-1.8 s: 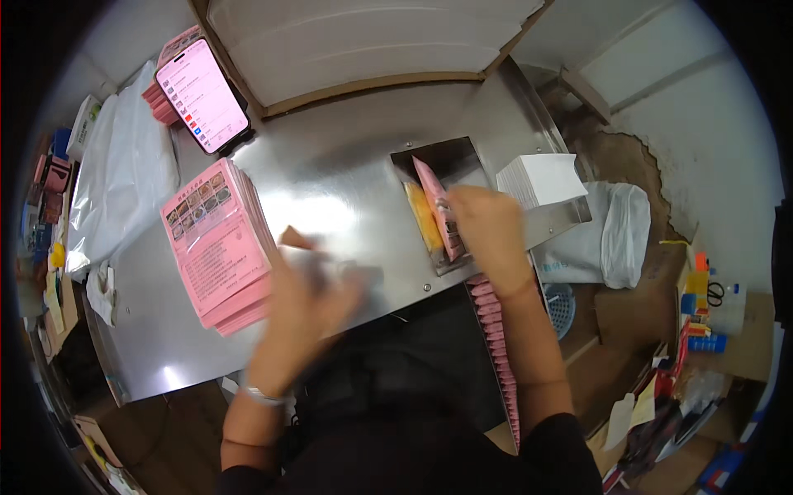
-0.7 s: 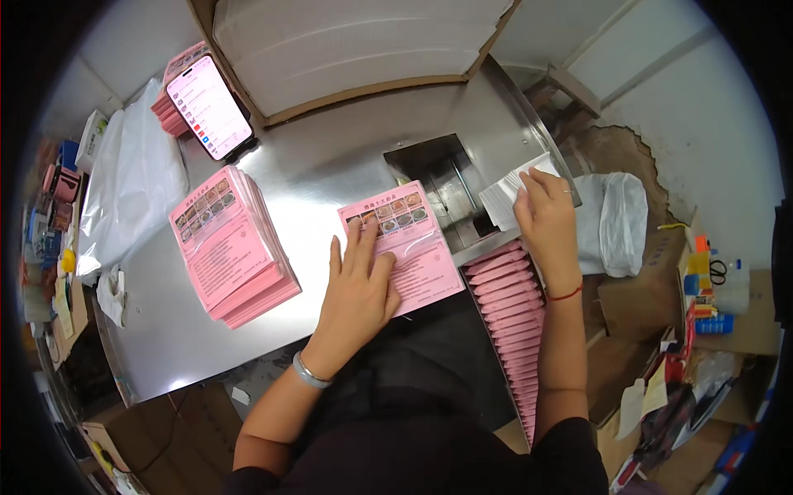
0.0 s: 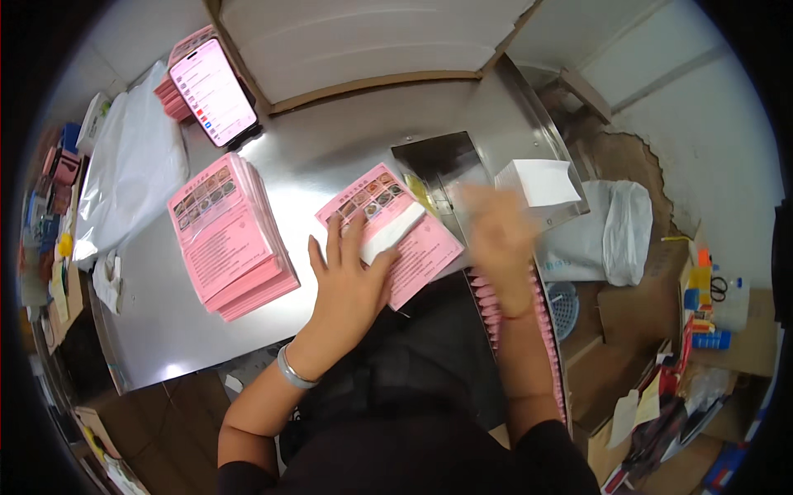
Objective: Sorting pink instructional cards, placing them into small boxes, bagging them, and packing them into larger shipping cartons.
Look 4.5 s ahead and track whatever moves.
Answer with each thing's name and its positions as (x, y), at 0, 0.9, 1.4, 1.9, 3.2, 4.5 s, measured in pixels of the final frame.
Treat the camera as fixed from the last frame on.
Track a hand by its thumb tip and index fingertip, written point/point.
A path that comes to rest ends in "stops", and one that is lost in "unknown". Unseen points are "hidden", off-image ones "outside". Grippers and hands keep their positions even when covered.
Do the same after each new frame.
pink printed sleeve: (390, 235) (414, 253) (431, 194) (431, 194) hidden hidden
pink printed sleeve: hidden hidden hidden (395, 235) (383, 230) (470, 199)
left hand: (379, 278)/(389, 249) (383, 279)/(390, 249) (312, 265)/(284, 232) (407, 274)/(389, 253) (402, 263)/(391, 211) (362, 248)/(349, 238)
right hand: (470, 216)/(465, 199) (475, 254)/(473, 220) (469, 187)/(470, 184) (523, 202)/(529, 184) (518, 204)/(525, 188) (518, 206)/(523, 187)

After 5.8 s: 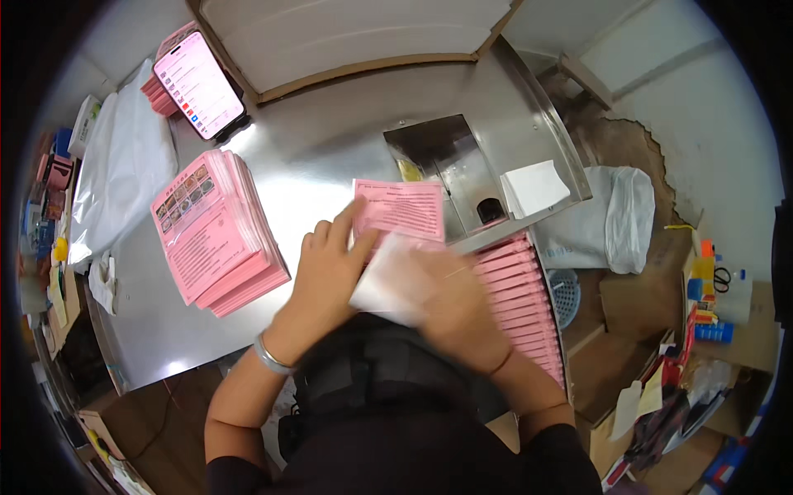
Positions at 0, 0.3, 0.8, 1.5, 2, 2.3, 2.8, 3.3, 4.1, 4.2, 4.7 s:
pink printed sleeve: (398, 235) (420, 176) (470, 184) hidden hidden hidden hidden hidden hidden hidden hidden
pink printed sleeve: hidden hidden (320, 208) (373, 218) (374, 222) (381, 230) (394, 232) (441, 194) hidden hidden hidden
white folded tissue: hidden hidden (534, 178) (376, 218) hidden hidden hidden hidden hidden hidden hidden
white folded tissue: hidden hidden hidden hidden (532, 180) (523, 187) (409, 230) hidden hidden hidden hidden
left hand: (374, 274)/(380, 232) (426, 289)/(442, 243) (334, 242)/(312, 232) (368, 270)/(359, 242) (392, 251)/(379, 206) (374, 259)/(361, 234) (383, 267)/(399, 218) (349, 263)/(332, 246) (323, 228)/(308, 186) (315, 181)/(296, 127) (176, 152)/(165, 133)
right hand: (473, 242)/(463, 210) (427, 192)/(431, 190) (514, 192)/(522, 178) (374, 241)/(363, 223) (513, 198)/(522, 182) (522, 195)/(525, 179) (397, 249)/(381, 228) (449, 269)/(442, 275) (474, 283)/(478, 284) (485, 294)/(491, 296) (337, 261)/(322, 221)

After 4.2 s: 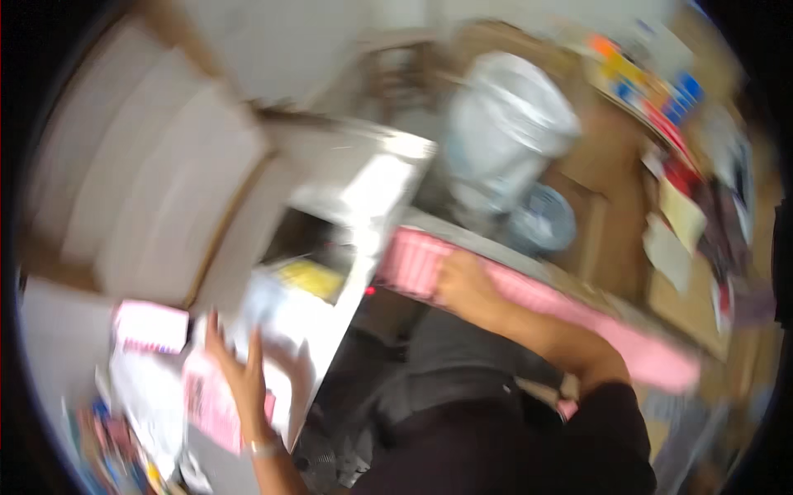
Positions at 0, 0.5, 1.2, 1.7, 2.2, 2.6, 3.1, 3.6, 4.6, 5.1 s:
stack of pink printed sleeves: (221, 402) (221, 402) (210, 449) (212, 448) (200, 454) (201, 463) stops
clear plastic bag: hidden hidden hidden (149, 388) (106, 394) (214, 407) (240, 415) (238, 419) (268, 367) (273, 360)
left hand: (247, 329)/(209, 310) (173, 368)/(158, 363) (160, 407)/(162, 403) (166, 384)/(167, 393) unknown
right hand: (438, 293)/(445, 289) (293, 367)/(263, 352) (265, 462)/(231, 457) (266, 466)/(231, 463) (243, 464)/(216, 451) (264, 361)/(260, 356) (257, 347)/(276, 347) (290, 357)/(269, 349) (368, 263)/(352, 253) (373, 209)/(380, 205)

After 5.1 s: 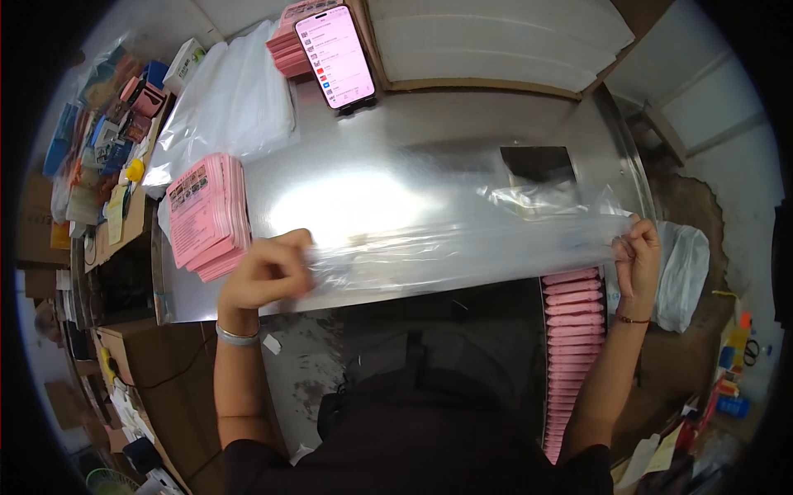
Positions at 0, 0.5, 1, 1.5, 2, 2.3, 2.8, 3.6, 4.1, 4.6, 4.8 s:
clear plastic bag: (452, 229) (394, 183) (389, 208) (406, 187) stops
row of pink packets: hidden hidden hidden (578, 388) (559, 418) (559, 396) (558, 385) (553, 395) (553, 404) (555, 407) (540, 394)
left hand: (288, 252)/(293, 246) (253, 231)/(237, 214) (260, 254)/(250, 230) (473, 378)/(495, 366) (516, 447)/(543, 451) (525, 449)/(564, 434) (532, 389)/(555, 390) (552, 349)/(570, 290) (539, 351)/(573, 300) (533, 374)/(561, 317) (480, 382)/(481, 313)
right hand: (616, 239)/(623, 245) (524, 194)/(533, 161) (501, 224)/(500, 202) (577, 405)/(580, 403) (556, 452)/(569, 479) (555, 451)/(569, 479) (556, 456)/(568, 481) (552, 452)/(568, 475) (547, 446)/(566, 470) (530, 460)/(551, 480) (542, 457)/(580, 465)

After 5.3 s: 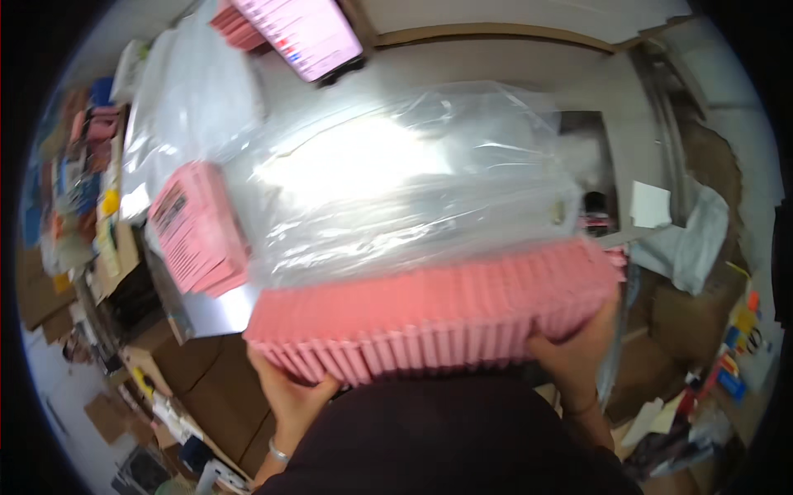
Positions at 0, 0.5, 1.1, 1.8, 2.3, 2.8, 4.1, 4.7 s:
clear plastic bag: (409, 186) (409, 186) (411, 182) (402, 233) (392, 205) (396, 181) stops
row of pink packets: (434, 316) (422, 267) (415, 254) (400, 256) (388, 213) (394, 175) (350, 133) (350, 133)
row of pink packets: hidden hidden hidden hidden hidden hidden (567, 461) (554, 437)
small bunch of pink packets: (598, 276) (598, 276) (598, 276) (598, 276) (598, 276) (598, 276) (592, 286) (558, 198)
left hand: (337, 367)/(268, 322) (300, 331)/(261, 266) (298, 336)/(248, 285) (287, 315)/(238, 286) (287, 299)/(242, 250) (260, 257)/(232, 229) (536, 309)/(580, 301) (566, 218)/(571, 195)
right hand: (543, 327)/(603, 266) (518, 280)/(566, 194) (539, 258)/(563, 203) (578, 237)/(603, 200) (567, 215)/(591, 154) (567, 172)/(579, 124) (558, 479)/(557, 481) (552, 469)/(549, 470)

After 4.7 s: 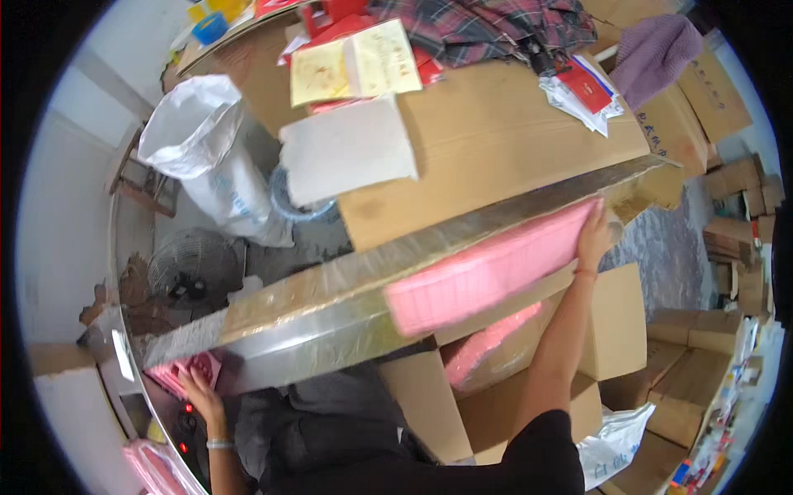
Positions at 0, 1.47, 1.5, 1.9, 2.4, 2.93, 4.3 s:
row of pink packets: (496, 266) (298, 324) (292, 326) (284, 328) (290, 338) (299, 346) outside
cardboard tube: (612, 228) (458, 312) (457, 309) (451, 300) (451, 300) (451, 300) hidden
left hand: (193, 367)/(182, 358) (267, 366)/(243, 352) (262, 369)/(235, 356) (215, 351)/(188, 348) (246, 363)/(193, 342) (255, 366)/(203, 343) outside
right hand: (591, 208)/(600, 205) (405, 288)/(459, 246) (407, 286)/(458, 244) (420, 271)/(456, 258) (383, 317)/(421, 250) (383, 322)/(426, 266) (188, 463)/(162, 439)

